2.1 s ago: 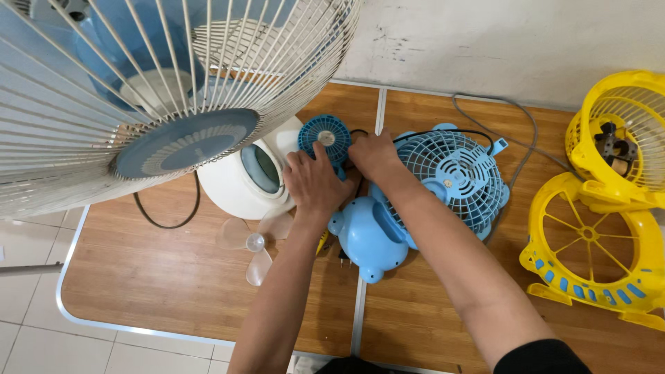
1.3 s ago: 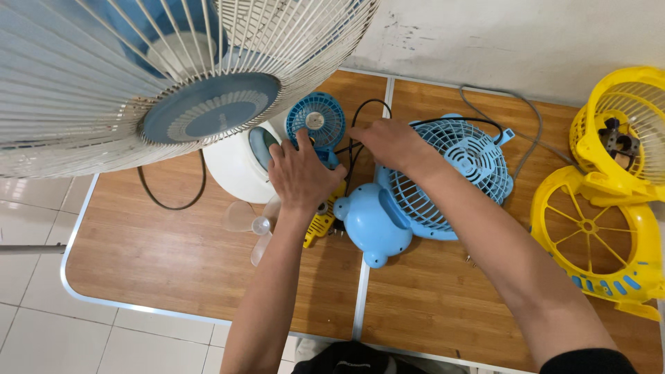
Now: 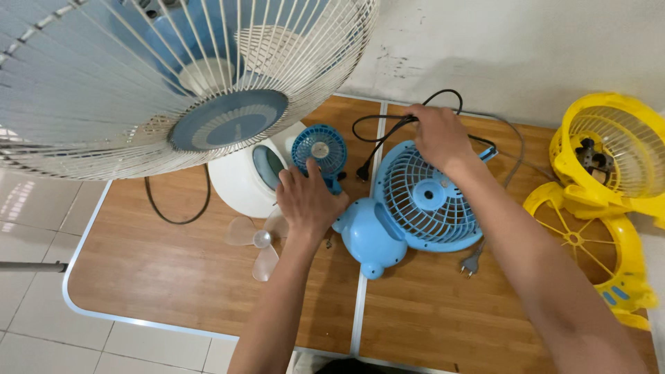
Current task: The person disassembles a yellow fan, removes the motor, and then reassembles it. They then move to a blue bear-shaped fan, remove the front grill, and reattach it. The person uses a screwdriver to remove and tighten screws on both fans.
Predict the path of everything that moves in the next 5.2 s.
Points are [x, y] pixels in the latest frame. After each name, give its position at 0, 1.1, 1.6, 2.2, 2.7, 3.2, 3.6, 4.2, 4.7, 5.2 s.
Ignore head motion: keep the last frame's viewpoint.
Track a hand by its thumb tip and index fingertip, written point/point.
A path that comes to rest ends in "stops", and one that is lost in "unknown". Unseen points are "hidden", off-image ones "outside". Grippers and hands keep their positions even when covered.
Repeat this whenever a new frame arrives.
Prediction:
light blue bear-shaped fan: [419, 203] [419, 203] [448, 214] [444, 215] [456, 218] [457, 215] [457, 215] [455, 203] [456, 204] [469, 211]
black power cord with plug: [403, 118] [450, 137] [485, 149] [492, 156] [512, 171] [526, 190] stops
black and orange screwdriver: hidden hidden [429, 194] [422, 204] [434, 199] [435, 200] [435, 212] [429, 191] [430, 203] [505, 255]
left hand: [339, 197]/[310, 164] [357, 189]/[344, 162] [435, 199]/[429, 180] [441, 215]/[418, 189] [450, 211]/[432, 184] [449, 208]/[432, 185] [453, 256]/[430, 192] [435, 236]/[432, 173] [442, 217]/[440, 192] [514, 272]/[533, 250]
right hand: [421, 128]/[408, 112] [469, 146]/[468, 131] [502, 159]/[505, 150] [501, 182]/[514, 169] [518, 195]/[534, 187] [533, 206]/[557, 191] [498, 225]/[536, 192] [489, 223]/[529, 200] [543, 246]/[566, 231] [491, 274]/[491, 261]

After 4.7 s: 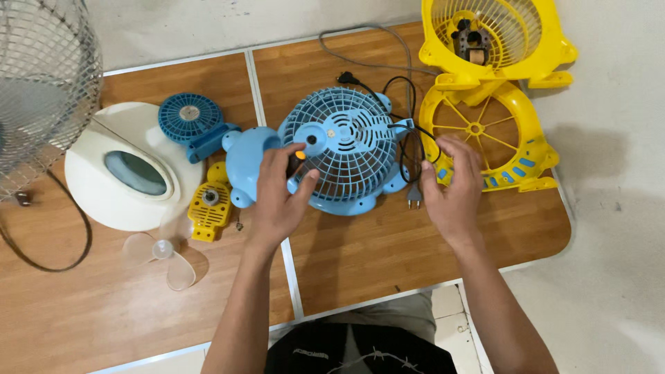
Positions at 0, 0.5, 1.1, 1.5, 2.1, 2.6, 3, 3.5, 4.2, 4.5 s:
light blue bear-shaped fan: [324, 151] [332, 156] [333, 150] [332, 150] [334, 150] [335, 144] stops
black and orange screwdriver: [296, 159] [389, 188] [383, 193] [380, 194] [396, 180] [412, 167] [411, 169] [410, 171] stops
left hand: [314, 170]/[304, 144] [394, 205]/[401, 177] [386, 208]/[389, 191] [380, 206]/[388, 196] [396, 194]/[401, 178] [414, 177]/[417, 164] [409, 178]/[420, 165] [403, 174]/[425, 169] [413, 182]/[422, 171] [400, 179]/[428, 173]
right hand: [425, 164]/[441, 141] [389, 208]/[385, 196] [375, 199]/[377, 191] [373, 200]/[376, 193] [388, 194]/[395, 185] [406, 178]/[406, 168] [403, 180]/[407, 170] [400, 178]/[406, 169] [413, 180]/[405, 169] [404, 180]/[405, 171]

